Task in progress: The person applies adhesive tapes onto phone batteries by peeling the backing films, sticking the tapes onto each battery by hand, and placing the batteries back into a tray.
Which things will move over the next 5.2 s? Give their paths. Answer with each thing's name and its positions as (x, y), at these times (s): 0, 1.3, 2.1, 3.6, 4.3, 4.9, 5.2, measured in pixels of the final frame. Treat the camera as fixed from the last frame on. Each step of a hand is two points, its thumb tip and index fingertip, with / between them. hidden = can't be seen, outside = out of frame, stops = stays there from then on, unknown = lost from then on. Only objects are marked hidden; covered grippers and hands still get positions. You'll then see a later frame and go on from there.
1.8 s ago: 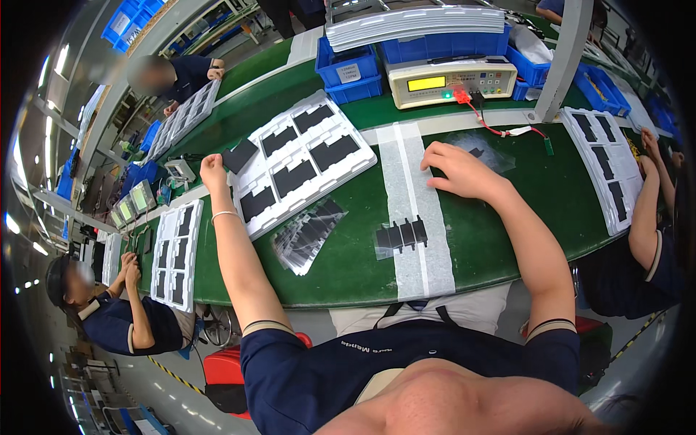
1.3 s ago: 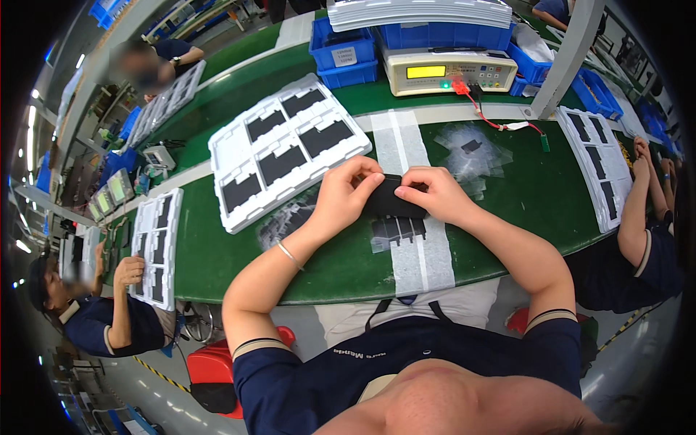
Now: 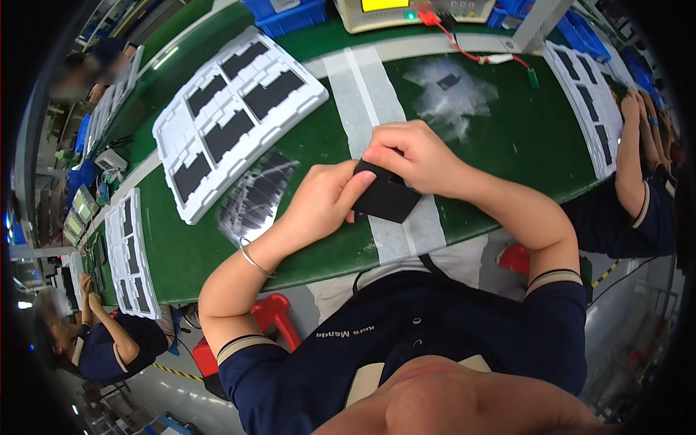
black L-shaped phone battery: (386, 195) (417, 131) (435, 179) (429, 194) (429, 194) (434, 191) (399, 219)
clear strip of black adhesive tapes: (371, 184) (371, 184) (366, 189) (368, 192) (366, 190) (377, 169) (396, 176)
left hand: (372, 173)/(364, 187) (387, 245)/(394, 198) (372, 246)/(382, 213) (379, 248)/(386, 216) (380, 245)/(386, 214) (393, 270)/(397, 259) (386, 244)/(348, 197)
right hand: (367, 153)/(379, 156) (440, 147)/(432, 133) (452, 215)/(420, 165) (438, 233)/(413, 185) (447, 232)/(410, 181) (435, 186)/(422, 153) (420, 201)/(415, 176)

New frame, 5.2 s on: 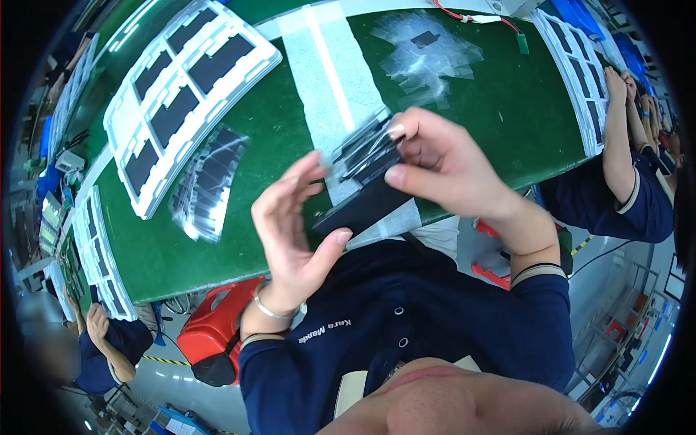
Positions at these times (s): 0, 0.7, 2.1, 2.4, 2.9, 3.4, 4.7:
black L-shaped phone battery: (364, 203) (348, 224) (370, 180) (348, 201) (346, 210) (339, 195) (317, 216)
clear strip of black adhesive tapes: (359, 152) (362, 121) (369, 142) stops
left hand: (351, 232)/(300, 182) (341, 237)/(264, 188) (421, 235)/(368, 181) (357, 197)/(253, 133) (344, 226)/(275, 179) (343, 215)/(277, 199) (303, 230)/(299, 202)
right hand: (390, 180)/(383, 151) (393, 137)/(402, 151) (379, 200)/(385, 190) (376, 195)/(389, 175) (377, 203)/(383, 190) (370, 202)/(366, 163) (360, 246)/(334, 189)

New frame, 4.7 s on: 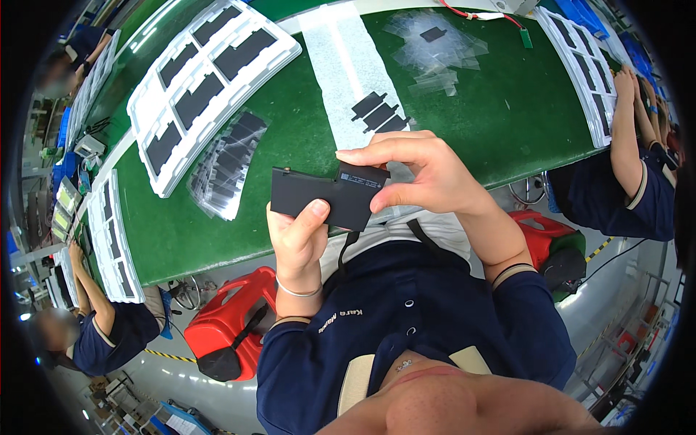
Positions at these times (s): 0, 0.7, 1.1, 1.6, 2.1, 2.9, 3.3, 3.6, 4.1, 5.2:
black L-shaped phone battery: (332, 196) (330, 201) (324, 191) (324, 190) (146, 100) (189, 40) (189, 40) (189, 40) (189, 40) hidden
white plastic battery tray: hidden hidden hidden hidden hidden outside outside hidden (135, 20) (200, 84)
black L-shaped phone battery: hidden hidden hidden hidden hidden hidden hidden hidden outside (241, 59)
left hand: (317, 201)/(315, 175) (333, 212)/(313, 176) (314, 197)/(307, 171) (321, 196)/(311, 178) (150, 105)/(147, 106) outside unknown
right hand: (371, 217)/(348, 161) (371, 174)/(378, 172) (383, 166)/(378, 164) (356, 170)/(366, 158) (373, 125)/(379, 118) (372, 142)/(379, 132) (368, 153)/(372, 140) (374, 152)/(380, 140) (383, 159)/(382, 146) (381, 153)/(365, 120)

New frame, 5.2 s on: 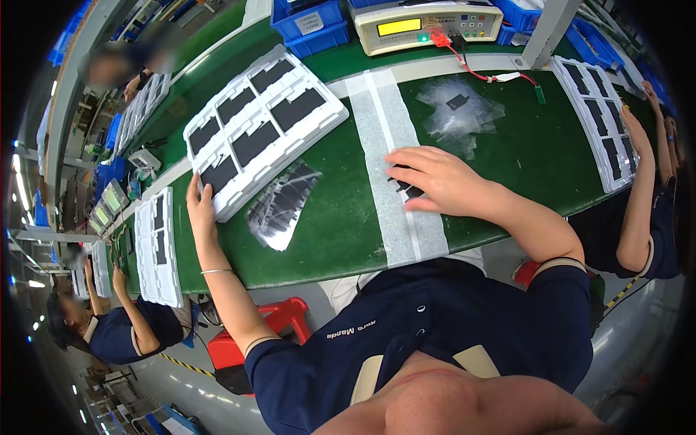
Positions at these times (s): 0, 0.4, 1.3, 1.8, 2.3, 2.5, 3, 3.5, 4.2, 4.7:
clear strip of black adhesive tapes: (407, 185) (412, 245) (382, 196) (381, 205) (394, 188) stops
black L-shaped phone battery: (298, 109) (302, 106) (302, 106) (302, 106) (302, 106) (302, 106) (301, 104) (386, 177) (394, 168) (394, 175)
left hand: (209, 184)/(200, 171) (216, 177)/(205, 158) (361, 193)/(362, 187) (366, 203)/(367, 196) (390, 195)/(395, 166) (347, 143)/(346, 123) (276, 100)/(274, 98) (373, 167)/(367, 148) (394, 180)/(380, 185) (384, 182)/(387, 186)
right hand: (412, 206)/(401, 179) (433, 268)/(414, 257) (373, 193)/(394, 185) (376, 193)/(389, 189) (440, 108)/(445, 103) (449, 95)/(450, 78) (424, 128)/(423, 122) (398, 171)/(401, 164) (406, 166)/(415, 161) (400, 178)/(397, 160)

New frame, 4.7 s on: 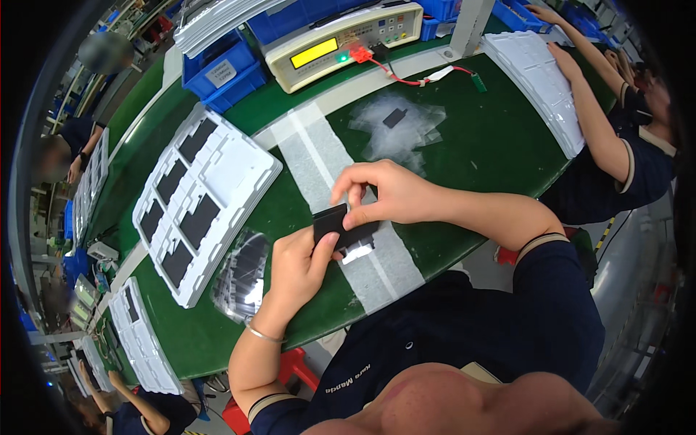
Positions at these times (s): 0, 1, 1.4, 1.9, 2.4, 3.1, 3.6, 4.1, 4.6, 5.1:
black L-shaped phone battery: (341, 225) (372, 264) (361, 247) (362, 248) (363, 247) (364, 247) (360, 247) stops
left hand: (334, 233)/(338, 234) (345, 251)/(368, 275) (340, 242)/(359, 259) (345, 243)/(360, 263) (345, 244)/(361, 261) (348, 246)/(358, 260) (339, 242)/(355, 259) unknown
right hand: (349, 225)/(340, 206) (382, 254)/(324, 214) (365, 231)/(385, 221) (363, 228)/(382, 222) (366, 228)/(380, 220) (362, 230)/(383, 224) (361, 228)/(374, 223) (360, 229)/(379, 225) (361, 226)/(375, 221) (366, 235)/(331, 208)

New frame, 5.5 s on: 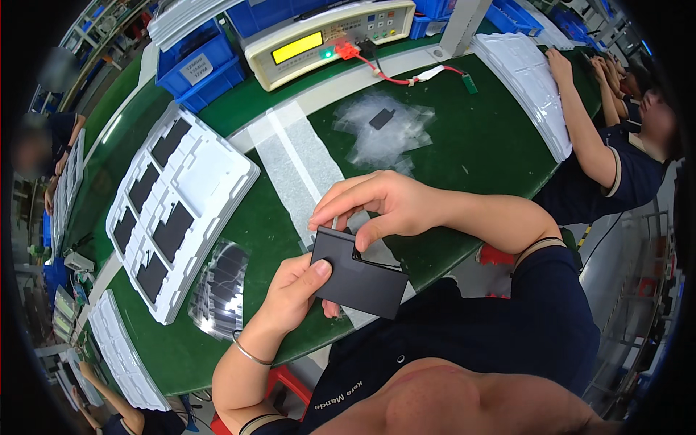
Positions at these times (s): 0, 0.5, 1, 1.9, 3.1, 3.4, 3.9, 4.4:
clear strip of black adhesive tapes: (306, 246) (306, 246) (306, 246) (337, 250) (327, 260) stops
black L-shaped phone battery: (355, 276) (351, 278) (319, 225) (341, 197) (383, 245) stops
left hand: (321, 258)/(341, 280) (317, 259)/(341, 276) (301, 239)/(327, 240) (331, 261)/(327, 239) (342, 312)/(339, 270) (341, 309)/(341, 270) (348, 308)/(339, 270) (348, 308)/(340, 271)
right hand: (361, 258)/(314, 224) (352, 256)/(307, 218) (356, 210)/(329, 184) (374, 192)/(365, 177) (411, 275)/(366, 239) (418, 276)/(364, 241) stops

